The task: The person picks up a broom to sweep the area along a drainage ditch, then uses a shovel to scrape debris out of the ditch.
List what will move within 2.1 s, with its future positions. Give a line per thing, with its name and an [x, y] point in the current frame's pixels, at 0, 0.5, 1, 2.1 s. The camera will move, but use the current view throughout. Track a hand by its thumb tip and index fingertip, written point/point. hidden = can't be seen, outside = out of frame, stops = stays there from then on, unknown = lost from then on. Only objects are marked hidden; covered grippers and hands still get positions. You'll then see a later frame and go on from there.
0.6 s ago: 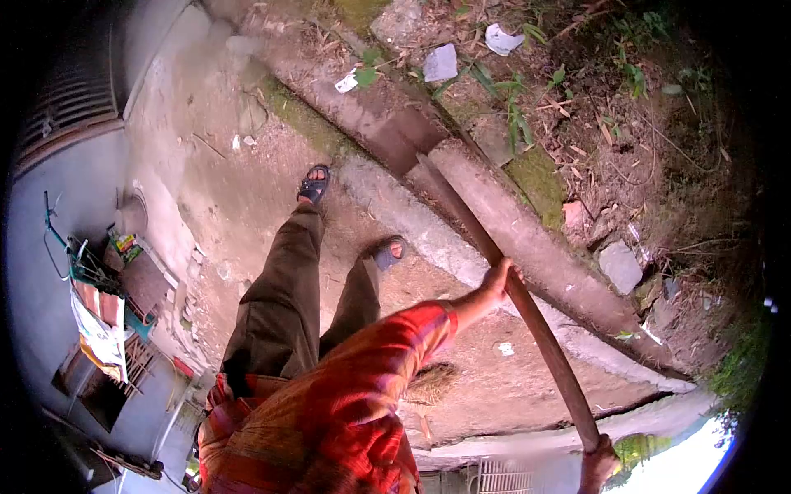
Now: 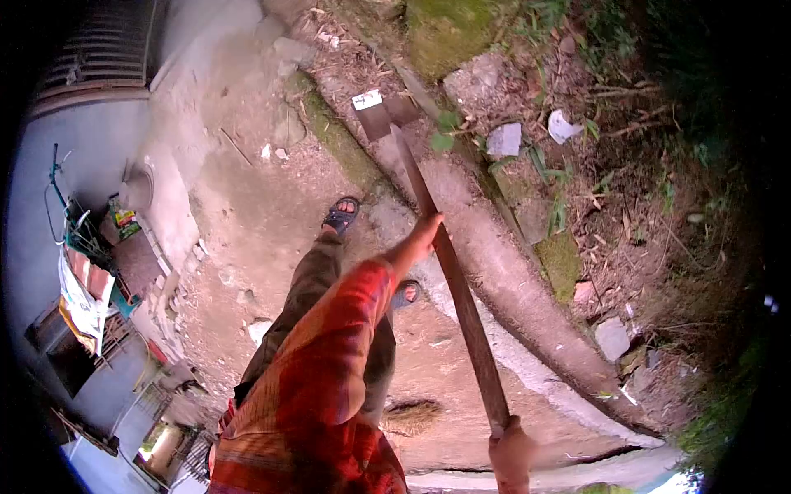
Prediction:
long wooden-handled shovel: [445, 253] [411, 191] [391, 170] [373, 230]
small white printed wrapper: [367, 100] [331, 72] [325, 60] [314, 82]
left hand: [442, 215]/[444, 223] [407, 159]/[412, 169] [403, 168]/[395, 165] [398, 249]/[393, 262]
right hand: [498, 435]/[511, 427] [473, 376]/[485, 363] [445, 322]/[456, 310] [389, 426]/[412, 417]

